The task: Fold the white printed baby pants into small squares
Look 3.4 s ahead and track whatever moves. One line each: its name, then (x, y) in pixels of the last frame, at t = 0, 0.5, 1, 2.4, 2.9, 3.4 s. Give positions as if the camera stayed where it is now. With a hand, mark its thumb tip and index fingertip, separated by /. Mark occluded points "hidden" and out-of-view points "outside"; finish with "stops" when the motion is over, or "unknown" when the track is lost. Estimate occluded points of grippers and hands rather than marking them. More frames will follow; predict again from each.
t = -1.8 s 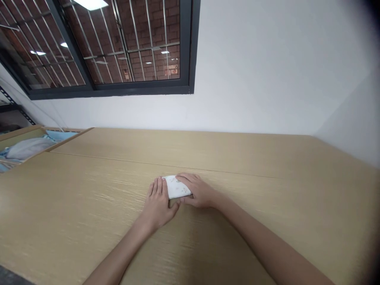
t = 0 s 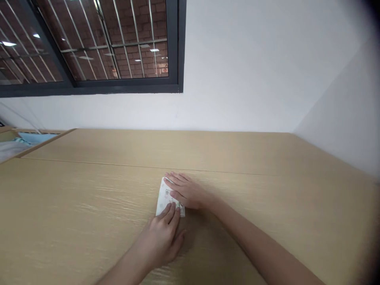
white printed baby pants: (170, 198) (172, 198) (174, 197) outside outside (143, 279)
left hand: (181, 231)/(182, 211) (162, 197)/(157, 205) (165, 198)/(160, 204) unknown
right hand: (171, 193)/(162, 181) (178, 180)/(174, 171) (177, 186)/(177, 183) outside outside (180, 200)/(181, 193)

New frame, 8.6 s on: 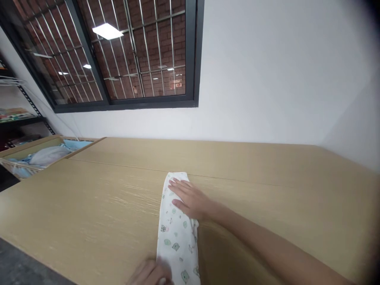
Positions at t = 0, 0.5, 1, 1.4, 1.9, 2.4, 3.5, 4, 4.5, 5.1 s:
white printed baby pants: (178, 231) (179, 232) (183, 232) (182, 215) (183, 212) (182, 213) (182, 206) (182, 193) (183, 191) (179, 194)
right hand: (174, 203)/(168, 190) (187, 281)/outside (200, 251)/(193, 253) (190, 185)/(185, 186) (167, 257)/(151, 235) (169, 227)/(160, 210) (201, 230)/(192, 222) (191, 185)/(189, 181) (179, 197)/(176, 183) (185, 206)/(185, 183)

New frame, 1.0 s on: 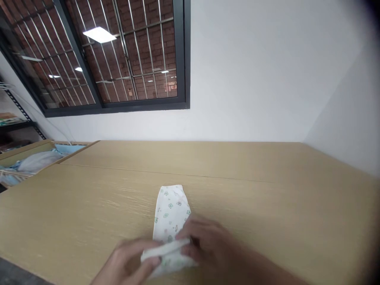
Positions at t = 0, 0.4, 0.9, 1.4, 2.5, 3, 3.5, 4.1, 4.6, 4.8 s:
white printed baby pants: (171, 228) (173, 214) (173, 210) (173, 212) (172, 204) (174, 192) (174, 190) (171, 193) (174, 191) (174, 188)
left hand: (154, 244)/(159, 234) (165, 184)/(167, 186) (178, 256)/(176, 239) (179, 256)/(171, 239) (159, 221)/(162, 221) (160, 184)/(161, 185) (167, 193)/(170, 184) (174, 206)/(162, 182) (167, 202)/(169, 188) (162, 196)/(168, 188)
right hand: (184, 245)/(178, 247) (181, 184)/(176, 185) (155, 253)/(140, 233) (160, 226)/(152, 210) (190, 226)/(182, 219) (183, 184)/(180, 180) (170, 195)/(168, 183) (176, 204)/(176, 182) (185, 198)/(177, 185) (186, 191)/(178, 187)

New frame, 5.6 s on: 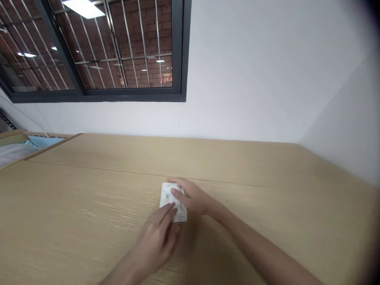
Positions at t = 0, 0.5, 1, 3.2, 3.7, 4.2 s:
left hand: (175, 228)/(179, 209) (182, 245)/(185, 216) (160, 202)/(156, 209) unknown
right hand: (173, 190)/(168, 182) (175, 197)/(167, 185) (179, 191)/(175, 179) unknown

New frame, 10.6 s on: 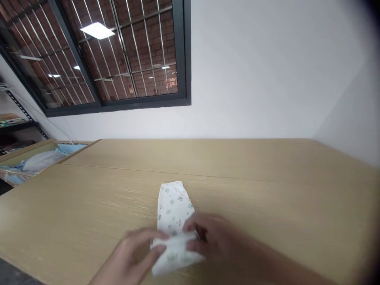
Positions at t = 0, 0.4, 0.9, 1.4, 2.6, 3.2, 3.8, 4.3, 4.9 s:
white printed baby pants: (175, 226) (177, 211) (174, 204) (176, 209) (172, 199) (174, 190) (173, 190) (174, 191) (175, 184)
right hand: (190, 243)/(187, 237) (179, 182)/(179, 182) (157, 246)/(144, 219) (165, 216)/(155, 202) (186, 216)/(180, 209) (183, 181)/(184, 179) (169, 195)/(166, 182) (179, 197)/(177, 179) (185, 181)/(180, 179)

